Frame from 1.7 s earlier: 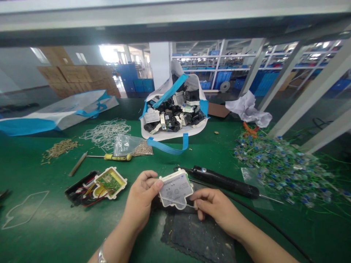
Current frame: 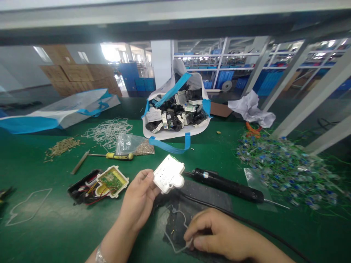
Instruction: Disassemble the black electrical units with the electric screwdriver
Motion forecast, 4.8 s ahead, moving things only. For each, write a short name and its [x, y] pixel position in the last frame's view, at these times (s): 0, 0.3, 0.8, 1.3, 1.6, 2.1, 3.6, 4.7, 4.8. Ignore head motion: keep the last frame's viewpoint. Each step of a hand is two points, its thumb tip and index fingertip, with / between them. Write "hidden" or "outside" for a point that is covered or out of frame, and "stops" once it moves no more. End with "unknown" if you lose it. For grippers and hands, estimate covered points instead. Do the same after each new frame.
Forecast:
opened black unit with wired white cover: [167, 176] [166, 176] [149, 183] [120, 190] [78, 201] [81, 202] stops
white rubber gasket: [177, 229] [198, 214] [204, 201] stops
left hand: [155, 172]/[153, 174] [154, 172]/[151, 172] [170, 194]/[175, 194] [147, 181]/[154, 179] [115, 173]/[112, 169] [170, 179]/[174, 176] [167, 195]/[165, 194] [171, 197]/[171, 196] [172, 213]/[173, 212]
right hand: [195, 246]/[185, 247] [204, 197]/[209, 210] [207, 183]/[211, 195] [202, 185]/[207, 199] [201, 186]/[207, 199] [201, 184]/[207, 197] [200, 187]/[206, 198] stops

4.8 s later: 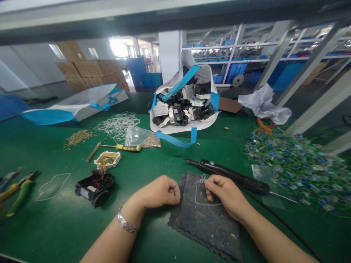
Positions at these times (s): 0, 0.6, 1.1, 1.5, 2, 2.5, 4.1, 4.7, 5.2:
left hand: [177, 201]/[178, 201] [175, 217]/[178, 218] [173, 175]/[171, 175] [185, 152]/[183, 154] [176, 146]/[176, 147] [121, 124]/[122, 126] [125, 118]/[119, 111] unknown
right hand: [204, 180]/[210, 192] [203, 179]/[209, 191] [205, 179]/[210, 190] [207, 179]/[211, 190] [207, 178]/[211, 190] [207, 179]/[210, 190] [217, 181]/[206, 178] [215, 182]/[208, 182] unknown

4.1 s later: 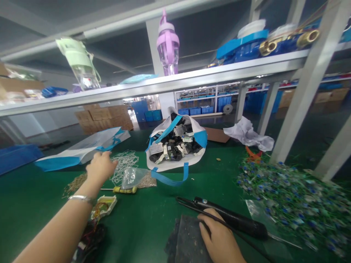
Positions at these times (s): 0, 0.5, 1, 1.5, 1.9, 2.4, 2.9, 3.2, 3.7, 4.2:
black electrical unit with white cover: hidden hidden [160, 149] [159, 163] [177, 199] [187, 227] [192, 223] [196, 219] [199, 218] [194, 218]
black electrical unit with white cover: hidden hidden hidden [158, 182] [152, 200] stops
small plastic seal with green wire: hidden hidden hidden hidden hidden hidden [175, 233] [177, 227] [184, 233] [172, 229]

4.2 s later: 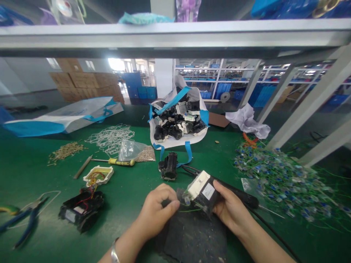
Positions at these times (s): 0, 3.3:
black electrical unit with white cover: [204, 192] [202, 212]
blue-handled cutting pliers: [31, 213] [236, 188]
left hand: [183, 201]/[181, 210] [100, 133]/[98, 128]
right hand: [214, 183]/[208, 184] [249, 195]/[238, 191]

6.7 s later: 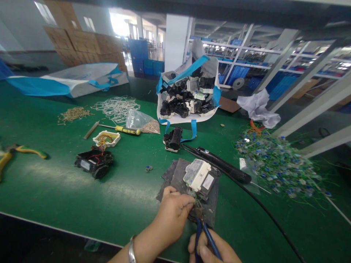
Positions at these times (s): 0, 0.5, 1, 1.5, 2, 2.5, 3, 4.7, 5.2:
black electrical unit with white cover: [200, 179] [200, 179] [200, 179] [195, 175] [195, 175] [204, 176] [205, 175] [213, 181] [213, 181]
blue-handled cutting pliers: hidden hidden hidden [204, 169] [203, 166] [217, 163] [216, 165] hidden hidden
small plastic seal with green wire: [194, 199] [195, 200] [190, 195] [189, 195] [187, 202] [160, 186] [132, 169] hidden hidden
small blue plastic seal: [149, 168] [149, 168] [149, 168] [149, 168] [149, 168] [141, 168] [132, 169] hidden hidden
left hand: [190, 203]/[196, 211] [190, 203]/[195, 211] [185, 196]/[182, 200] [193, 193]/[190, 197] [188, 201]/[187, 207] [155, 169]/[158, 172] [140, 172]/[140, 174] [241, 163]/[246, 159] [268, 136]/[274, 103]

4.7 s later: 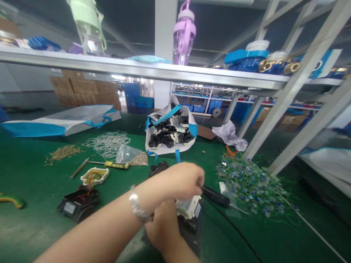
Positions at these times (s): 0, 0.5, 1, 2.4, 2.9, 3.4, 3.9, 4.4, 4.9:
black electrical unit with white cover: [189, 207] [189, 207] [189, 207] [188, 199] [172, 190] [166, 191] [151, 180] [158, 185] [176, 199]
blue-handled cutting pliers: hidden hidden [129, 208] [119, 181] stops
black electric screwdriver: [214, 196] [214, 196] [214, 196] [214, 196] [214, 196] [214, 196] [214, 196] [214, 196] [201, 185]
left hand: [200, 186]/[204, 183] [212, 164]/[211, 144] [137, 203]/[138, 210] [192, 206]/[186, 194] [169, 199]/[168, 178] [164, 202]/[164, 178] [153, 183]/[152, 176] [157, 190]/[157, 180] [177, 211]/[172, 195]
right hand: [150, 210]/[148, 199] [149, 220]/[149, 204] [129, 237]/[134, 208] [196, 200]/[188, 185] [184, 194]/[184, 179] [181, 212]/[173, 189] [174, 217]/[171, 206] [178, 209]/[177, 191] [203, 189]/[199, 177]

